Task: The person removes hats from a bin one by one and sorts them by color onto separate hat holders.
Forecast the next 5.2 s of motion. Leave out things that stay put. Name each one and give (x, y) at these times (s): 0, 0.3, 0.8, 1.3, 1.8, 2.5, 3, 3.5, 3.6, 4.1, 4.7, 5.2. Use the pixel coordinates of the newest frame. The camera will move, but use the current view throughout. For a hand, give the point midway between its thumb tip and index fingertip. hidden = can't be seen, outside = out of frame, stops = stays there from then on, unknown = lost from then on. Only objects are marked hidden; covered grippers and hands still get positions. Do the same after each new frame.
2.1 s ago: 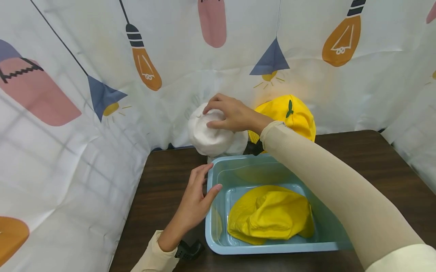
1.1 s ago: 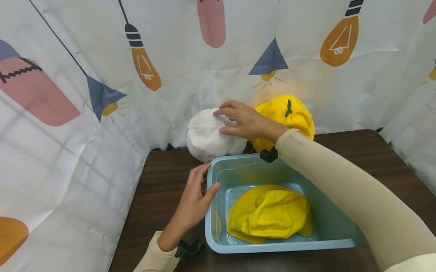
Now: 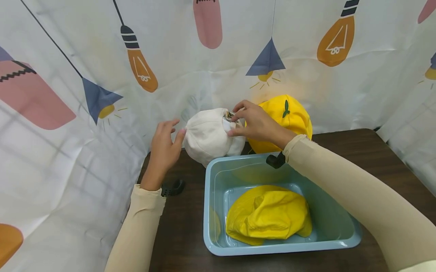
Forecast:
left hand: (173, 125) (177, 129) (180, 129) (180, 127) (183, 119) (190, 128) (192, 128) (191, 128) (191, 128) (192, 128) (192, 129) (187, 130)
right hand: (224, 129) (225, 129) (226, 127) (228, 123) (238, 122) (239, 134) (237, 137) (236, 136) (236, 136) (236, 136) (236, 136) (238, 132)

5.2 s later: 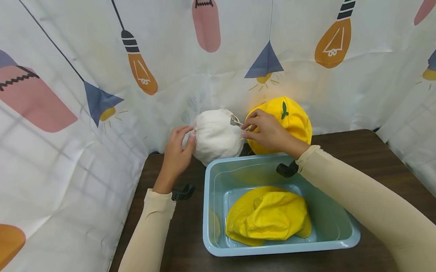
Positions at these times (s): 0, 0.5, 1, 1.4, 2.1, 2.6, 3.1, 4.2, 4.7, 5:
left hand: (186, 132) (192, 156) (204, 176) (207, 178) stops
right hand: (236, 133) (249, 155) (259, 194) (274, 214) (278, 233) (272, 224) (274, 214) (266, 200) (274, 199) (274, 195)

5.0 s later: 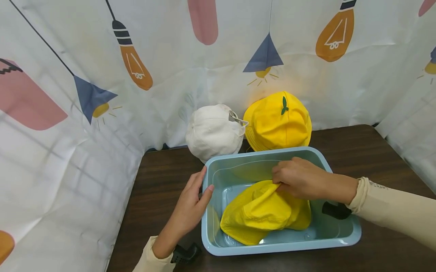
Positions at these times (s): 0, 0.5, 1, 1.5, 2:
plain yellow bucket hat: (267, 210) (268, 201) (273, 185) (283, 151) (294, 112)
right hand: (273, 193) (280, 178) (292, 154) (310, 110) (324, 48)

